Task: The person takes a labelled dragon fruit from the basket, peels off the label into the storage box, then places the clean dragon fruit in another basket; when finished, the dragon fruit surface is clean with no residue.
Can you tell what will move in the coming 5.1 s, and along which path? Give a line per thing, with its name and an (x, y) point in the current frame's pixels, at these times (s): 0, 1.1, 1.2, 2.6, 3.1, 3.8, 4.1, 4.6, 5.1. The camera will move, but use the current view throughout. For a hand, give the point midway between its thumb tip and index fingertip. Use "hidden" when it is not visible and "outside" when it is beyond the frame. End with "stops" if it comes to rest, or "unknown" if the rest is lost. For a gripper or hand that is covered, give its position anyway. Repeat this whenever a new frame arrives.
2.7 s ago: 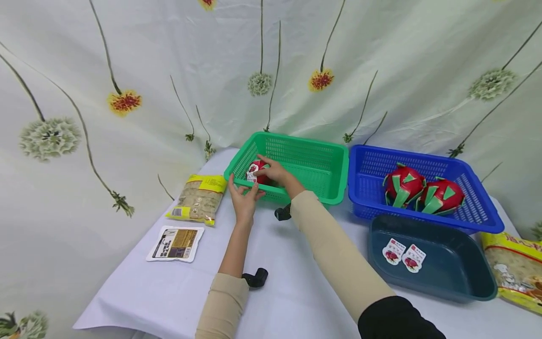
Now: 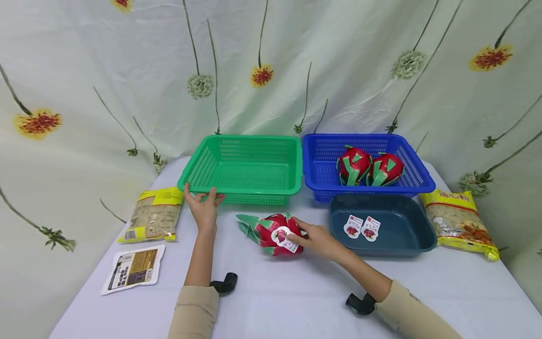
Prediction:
red dragon fruit with green leaves: (276, 234) (273, 234) (274, 234) (279, 232) (280, 232) (280, 232) (280, 232) (282, 231) (334, 166)
white dragon fruit label: (285, 238) (284, 235) (283, 233) (298, 236) (389, 226) stops
left hand: (190, 184) (270, 233) (268, 232) (271, 230) (272, 232) (272, 232) (272, 232) (273, 230) (324, 167)
right hand: (278, 226) (279, 222) (281, 221) (304, 222) (378, 212) (369, 225) (371, 221) (368, 226) (407, 166)

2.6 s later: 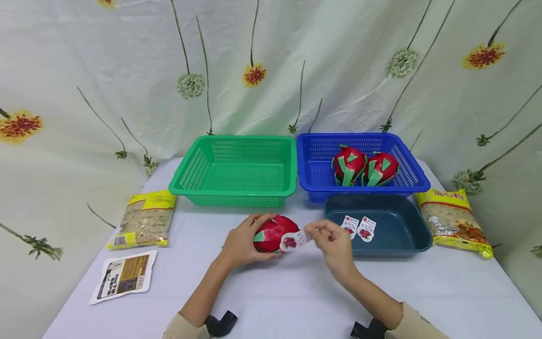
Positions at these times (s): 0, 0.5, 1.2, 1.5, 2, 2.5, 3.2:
red dragon fruit with green leaves: (274, 234) (275, 235) (275, 235) (275, 235) (277, 234) (329, 167) (374, 168)
white dragon fruit label: (293, 240) (385, 227) stops
left hand: (266, 233) (267, 235) (267, 235) (267, 235) (268, 233) (319, 169) (360, 163)
right hand: (299, 225) (373, 213) (365, 225) (367, 222) (364, 226) (402, 165) (397, 174)

